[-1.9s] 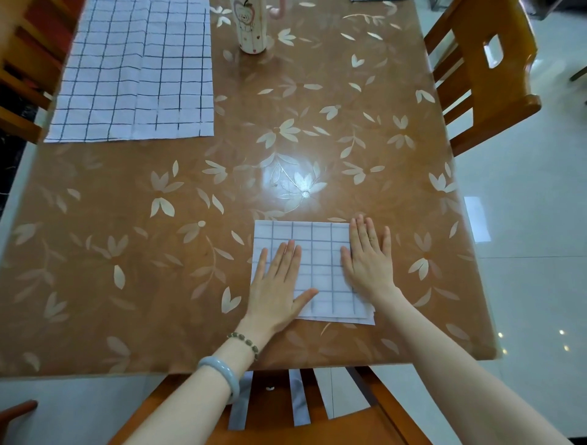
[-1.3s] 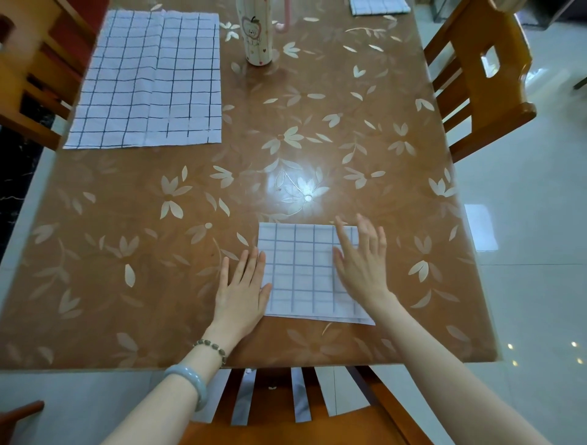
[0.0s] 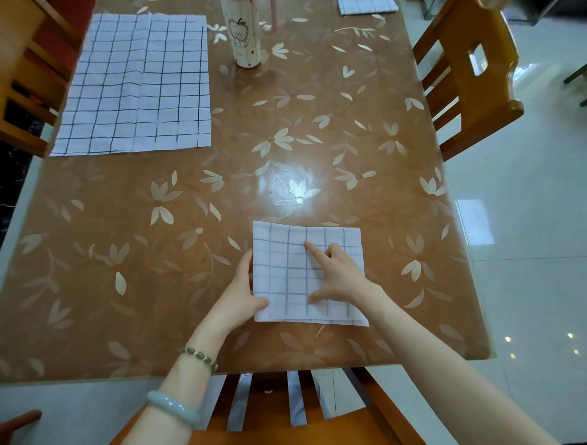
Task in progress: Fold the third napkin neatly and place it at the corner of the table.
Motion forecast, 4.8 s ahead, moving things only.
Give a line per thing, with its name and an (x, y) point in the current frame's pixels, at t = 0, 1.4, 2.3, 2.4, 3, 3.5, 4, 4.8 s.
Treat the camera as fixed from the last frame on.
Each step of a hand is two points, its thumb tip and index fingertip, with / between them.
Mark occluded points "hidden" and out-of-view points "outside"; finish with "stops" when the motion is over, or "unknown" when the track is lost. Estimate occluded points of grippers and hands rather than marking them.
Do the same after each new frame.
white checked napkin: (308, 273) (337, 273) stops
left hand: (268, 301)/(259, 247) (358, 276)/(341, 246) (333, 268)/(317, 228) (328, 266)/(315, 229) (318, 314)/(309, 278) (317, 316)/(309, 278) (318, 317)/(308, 279) (335, 236)/(330, 221)
right hand: (306, 298)/(306, 239) (357, 252)/(353, 252) (339, 253)/(349, 235) (341, 255)/(354, 237) (343, 252)/(357, 227) (353, 290)/(369, 263) (337, 276)/(347, 256) (365, 281)/(370, 264)

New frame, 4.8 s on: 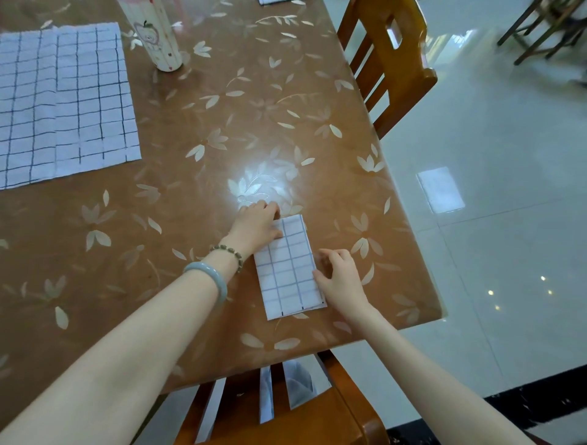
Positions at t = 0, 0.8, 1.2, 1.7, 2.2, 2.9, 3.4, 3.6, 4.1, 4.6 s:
white checked napkin: (287, 267) (279, 279) (319, 312) (472, 389) outside outside (563, 86) (537, 55) outside outside
left hand: (281, 229)/(275, 214) (257, 244)/(249, 240) (258, 300)/(258, 293) (409, 349)/(414, 340) (538, 318)/(541, 314) (547, 197)/(546, 191) (526, 85)/(512, 87) (506, 54)/(497, 57) outside outside
right hand: (314, 268)/(318, 250) (300, 298)/(298, 286) (363, 331)/(361, 305) (524, 431)/(527, 421) outside outside outside (572, 55)/(564, 54) outside outside

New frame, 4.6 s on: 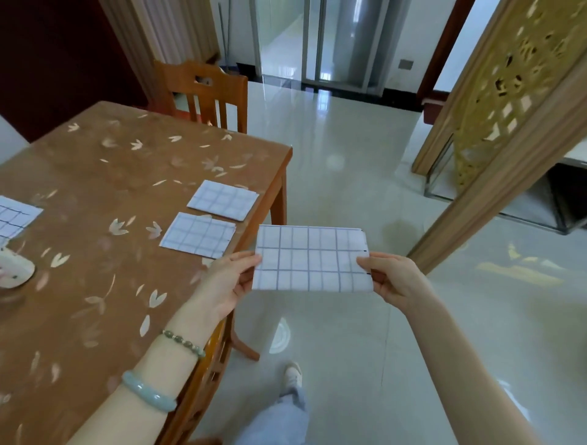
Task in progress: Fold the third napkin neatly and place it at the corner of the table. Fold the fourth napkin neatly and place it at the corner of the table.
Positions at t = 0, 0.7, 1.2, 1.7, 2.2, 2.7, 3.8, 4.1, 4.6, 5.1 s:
white checked napkin: (312, 259) (288, 156) (252, 139) (239, 162) (239, 166) (238, 167) (244, 160) (244, 160) hidden hidden
left hand: (261, 258)/(264, 254) (257, 176)/(258, 166) (221, 155)/(219, 145) (214, 167)/(214, 162) (216, 173)/(211, 169) (214, 185)/(206, 178) (212, 122)/(109, 120) (187, 281)/outside unknown
right hand: (357, 262)/(353, 258) (317, 158)/(314, 157) (280, 153)/(279, 150) (261, 177)/(266, 173) (262, 176)/(267, 171) (259, 185)/(262, 184) (223, 125)/(180, 77) (183, 243)/(67, 208) unknown

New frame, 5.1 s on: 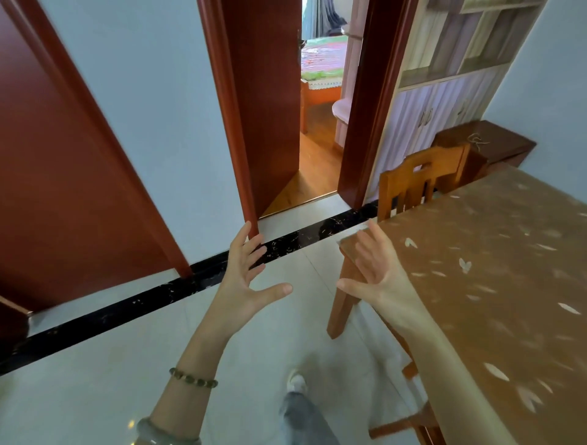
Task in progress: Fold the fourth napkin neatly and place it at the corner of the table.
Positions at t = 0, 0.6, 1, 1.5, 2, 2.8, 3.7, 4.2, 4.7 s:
left hand: (299, 288)/(254, 219) (302, 156)/(281, 122) (321, 118)/(315, 95) (365, 92)/(370, 83) (430, 78)/(433, 72) (513, 73)/(531, 70) outside outside outside
right hand: (332, 283)/(362, 218) (322, 155)/(343, 121) (339, 124)/(364, 105) (379, 95)/(409, 90) (443, 87)/(469, 78) (521, 86)/(555, 81) outside outside outside

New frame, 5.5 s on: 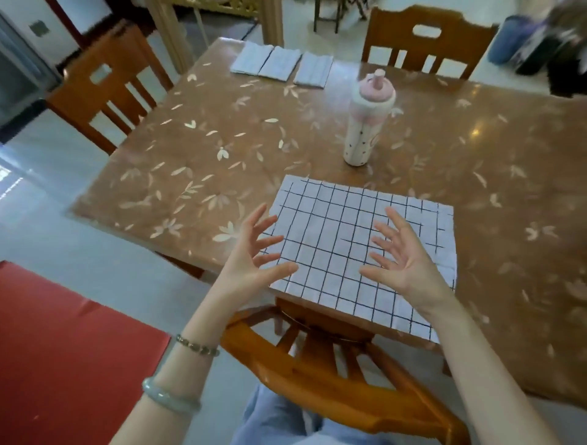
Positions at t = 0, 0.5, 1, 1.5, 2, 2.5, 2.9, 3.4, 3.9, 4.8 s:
white checked napkin: (358, 250) (358, 250) (349, 252) (349, 248) (354, 225) (344, 248) stops
left hand: (299, 265)/(269, 203) (323, 206)/(316, 161) (299, 186)/(302, 176) (296, 181)/(292, 180) (288, 170)/(280, 170) (259, 236)/(262, 233) (278, 241)/(274, 231) (320, 234)/(319, 217) (325, 234)/(320, 214) (287, 225)/(275, 205)
right hand: (357, 269)/(382, 207) (400, 220)/(428, 185) (447, 217)/(450, 199) (446, 210)/(448, 211) (468, 215)/(469, 213) (454, 292)/(440, 288) (466, 287)/(449, 274) (327, 228)/(335, 219) (425, 249)/(439, 240) (426, 258)/(442, 247)

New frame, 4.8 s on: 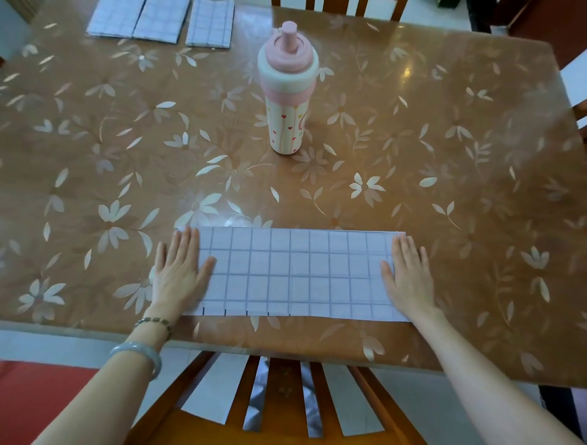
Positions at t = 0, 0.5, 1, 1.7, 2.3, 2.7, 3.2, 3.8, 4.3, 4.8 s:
white checked napkin: (292, 273) (292, 273) (291, 273) (267, 271) (318, 267) (321, 272) stops
left hand: (212, 255)/(191, 229) (207, 262)/(169, 253) (196, 261)/(188, 265) (181, 231)/(179, 244) (332, 250)/(329, 261) (360, 263)/(358, 272) (289, 255)/(275, 234) (293, 267)/(276, 239) (292, 267)/(277, 238) (341, 269)/(318, 235)
right hand: (384, 260)/(398, 239) (298, 268)/(295, 246) (291, 278)/(294, 242) (256, 281)/(260, 240) (362, 257)/(365, 247) (382, 260)/(373, 260) (372, 270)/(374, 262) (375, 272)/(381, 256) (309, 253)/(317, 231) (356, 257)/(369, 237)

